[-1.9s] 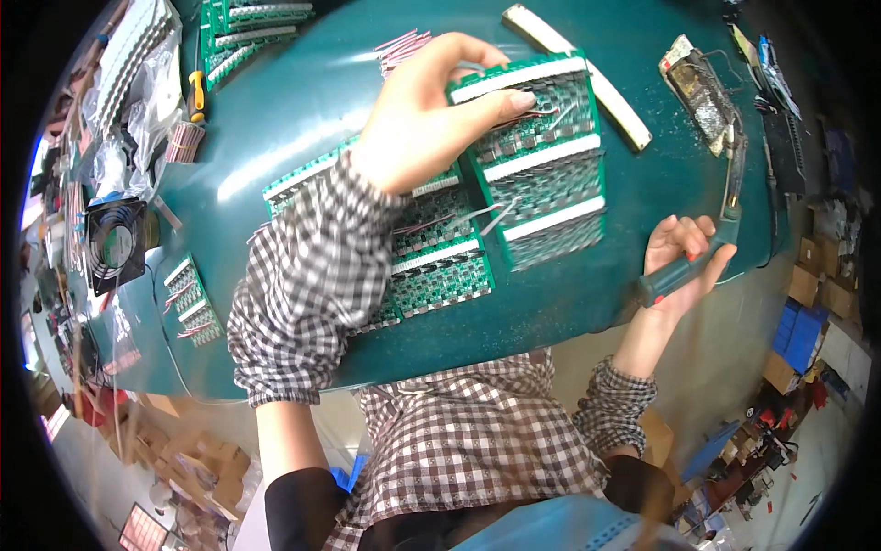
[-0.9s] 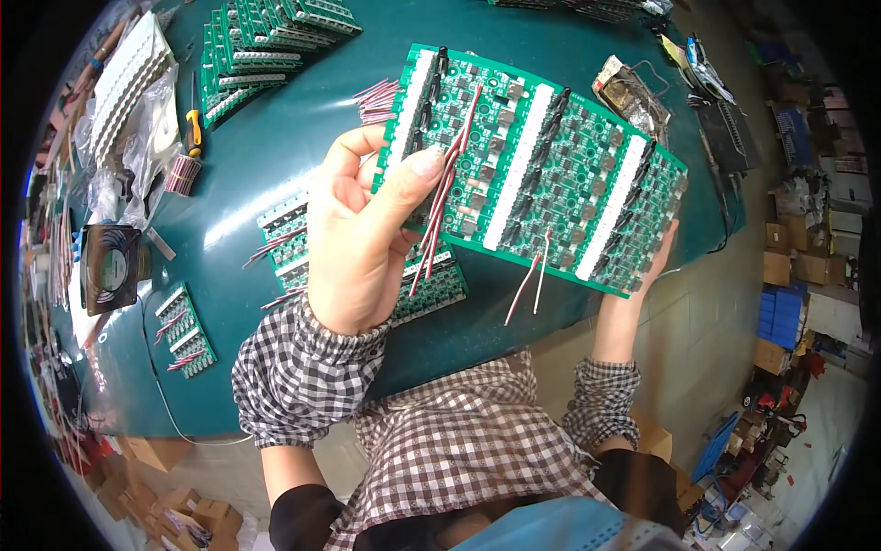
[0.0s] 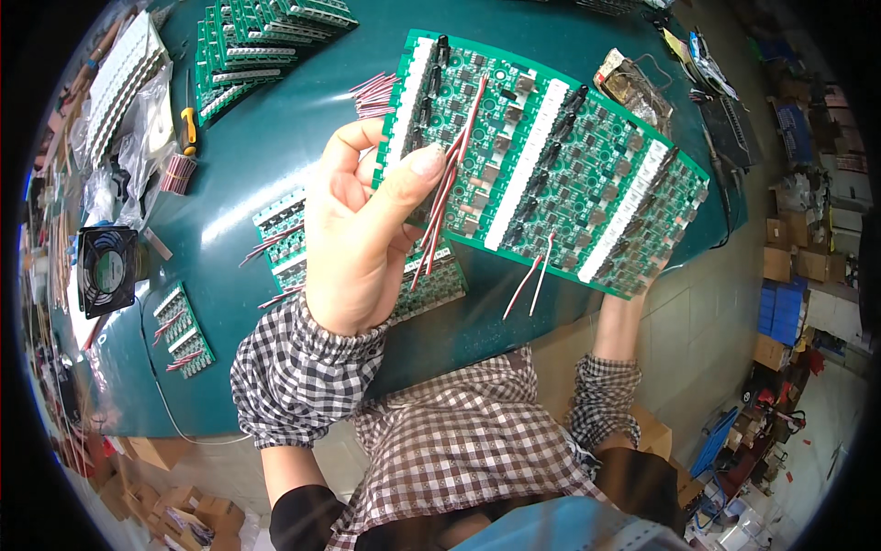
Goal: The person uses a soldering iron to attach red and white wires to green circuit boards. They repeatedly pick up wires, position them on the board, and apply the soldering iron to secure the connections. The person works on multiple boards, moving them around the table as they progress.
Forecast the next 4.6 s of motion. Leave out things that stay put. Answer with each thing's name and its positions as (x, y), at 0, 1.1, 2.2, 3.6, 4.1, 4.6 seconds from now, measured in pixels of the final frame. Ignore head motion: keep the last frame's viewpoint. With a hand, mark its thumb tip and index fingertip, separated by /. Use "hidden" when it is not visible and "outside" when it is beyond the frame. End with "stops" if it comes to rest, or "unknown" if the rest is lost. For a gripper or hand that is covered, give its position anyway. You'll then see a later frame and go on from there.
green soldering gun with orange trigger: hidden (668, 220) (633, 226) stops
green circuit board panel with wires: (548, 165) (512, 202) (499, 208) stops
left hand: (433, 155)/(404, 125) (485, 146)/(467, 129) (478, 267)/(487, 225) stops
right hand: (681, 218)/(651, 188) (684, 231)/(656, 220) (656, 244)/(612, 231) (657, 243)/(613, 231) unknown

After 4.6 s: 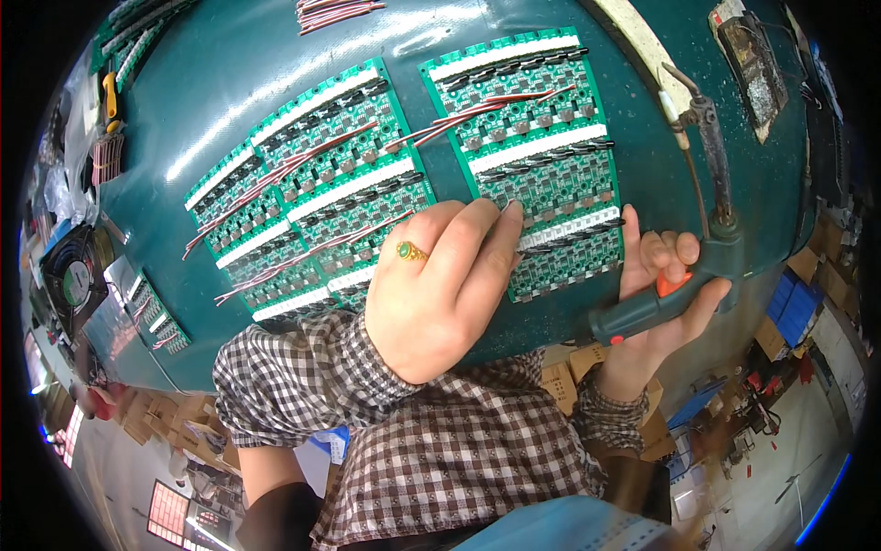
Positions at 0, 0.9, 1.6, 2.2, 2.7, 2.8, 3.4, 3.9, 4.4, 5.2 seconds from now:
green soldering gun with orange trigger: (720, 253) (727, 265) (818, 351) (833, 384) (829, 383) (829, 381) (812, 308) (694, 251) (697, 249) (682, 277)
green circuit board panel with wires: (540, 163) (540, 163) (592, 242) (581, 331) (584, 301) (585, 290) (555, 199) (514, 129) (526, 132) (510, 152)
left hand: (494, 252)/(518, 212) (492, 92)/(477, 26) (304, 306)/(291, 187) (272, 397)/(255, 294) (274, 326)/(282, 234) (279, 312)/(291, 220) (338, 142)/(344, 86) (475, 26)/outside (486, 31)/(463, 2) (458, 53)/(453, 22)
right hand: (734, 293)/(689, 250) (737, 301)/(699, 265) (805, 388)/(802, 344) (815, 423)/(815, 380) (812, 421)/(809, 382) (812, 420)/(808, 381) (807, 347)/(792, 288) (699, 284)/(661, 243) (700, 282)/(662, 243) (673, 313)/(638, 263)

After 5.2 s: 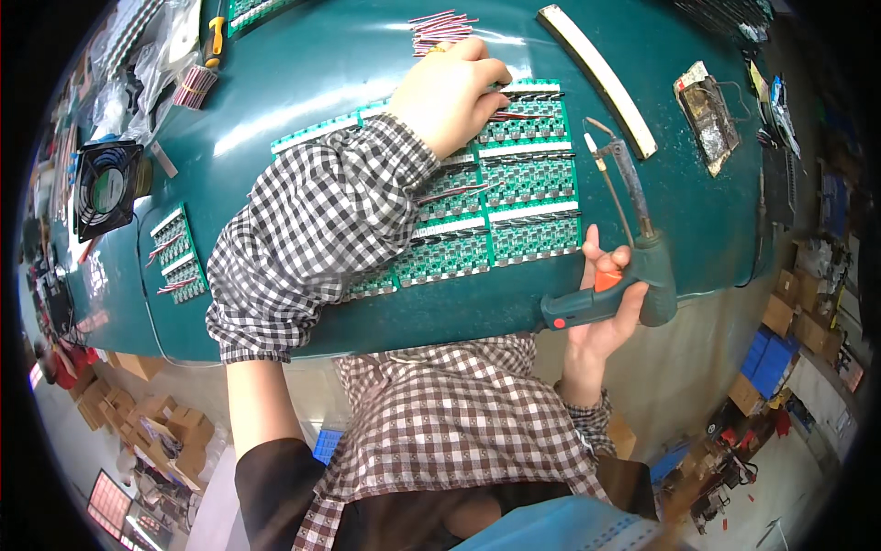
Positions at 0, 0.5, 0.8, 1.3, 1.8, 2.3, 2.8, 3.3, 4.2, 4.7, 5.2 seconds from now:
green soldering gun with orange trigger: (650, 262) (667, 243) (638, 230) (658, 282) (646, 284) (669, 270) (689, 256) (789, 318) (719, 270) (680, 233) (652, 229)
short red and white wire: hidden hidden hidden hidden hidden hidden hidden hidden (433, 65) (525, 218) (544, 260)
left hand: (503, 98)/(503, 76) (470, 168)/(462, 91) (475, 179)/(469, 98) (527, 168)/(535, 154) (531, 165)/(541, 164) (492, 120)/(492, 98) (415, 65)/(407, 58) (416, 62)/(408, 53) (417, 67)/(404, 65) (498, 223)/(508, 211) (506, 280)/(530, 270)
right hand: (646, 289)/(616, 255) (668, 268)/(632, 239) (640, 249)/(604, 225) (659, 314)/(617, 279) (639, 313)/(604, 280) (664, 292)/(628, 261) (689, 276)/(660, 249) (768, 301)/(764, 277) (724, 287)/(695, 265) (636, 270)/(635, 212) (561, 262)/(601, 213)

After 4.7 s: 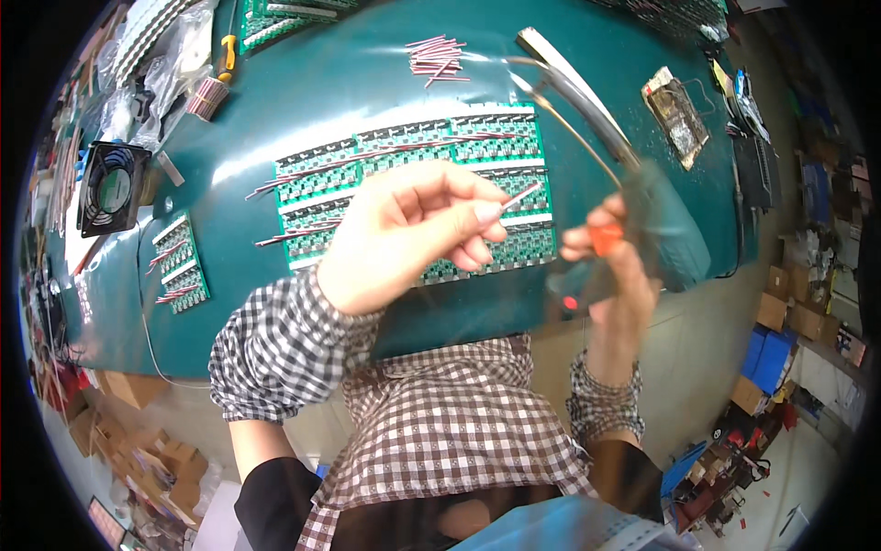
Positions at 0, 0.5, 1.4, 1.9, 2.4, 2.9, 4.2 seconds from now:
green soldering gun with orange trigger: (655, 209) (630, 211) (624, 244) (667, 267) (660, 269) (653, 274) (643, 276)
short red and white wire: (512, 202) (533, 249) (485, 218) (462, 203) (474, 198) (475, 198) hidden
left hand: (488, 205)/(496, 199) (500, 270)/(521, 255) (492, 259)/(488, 252) (473, 203)/(469, 198) (477, 198)/(472, 195) stops
right hand: (620, 247)/(613, 199) (550, 250)/(582, 204) (557, 269)/(583, 232) (656, 294)/(633, 254) (650, 294)/(627, 264) (641, 297)/(620, 271) (616, 300)/(610, 278)

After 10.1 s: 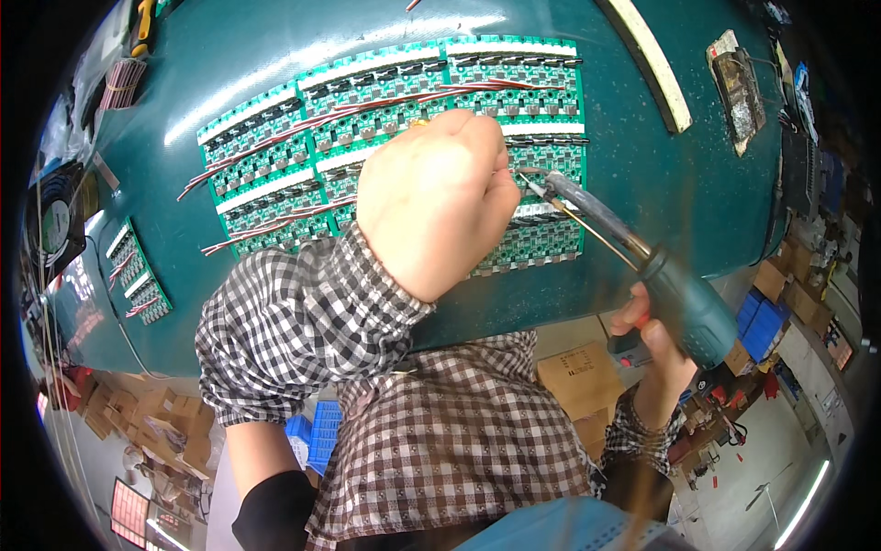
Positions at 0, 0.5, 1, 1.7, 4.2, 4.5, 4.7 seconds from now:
green soldering gun with orange trigger: (681, 296) (714, 287) (783, 287) (727, 288) (671, 305) stops
right hand: (639, 325)/(644, 280) (701, 311)/(683, 271) (766, 267)/(766, 251) (731, 310)/(696, 282) (622, 336)/(636, 282) (619, 338)/(641, 278) (621, 340)/(645, 278)

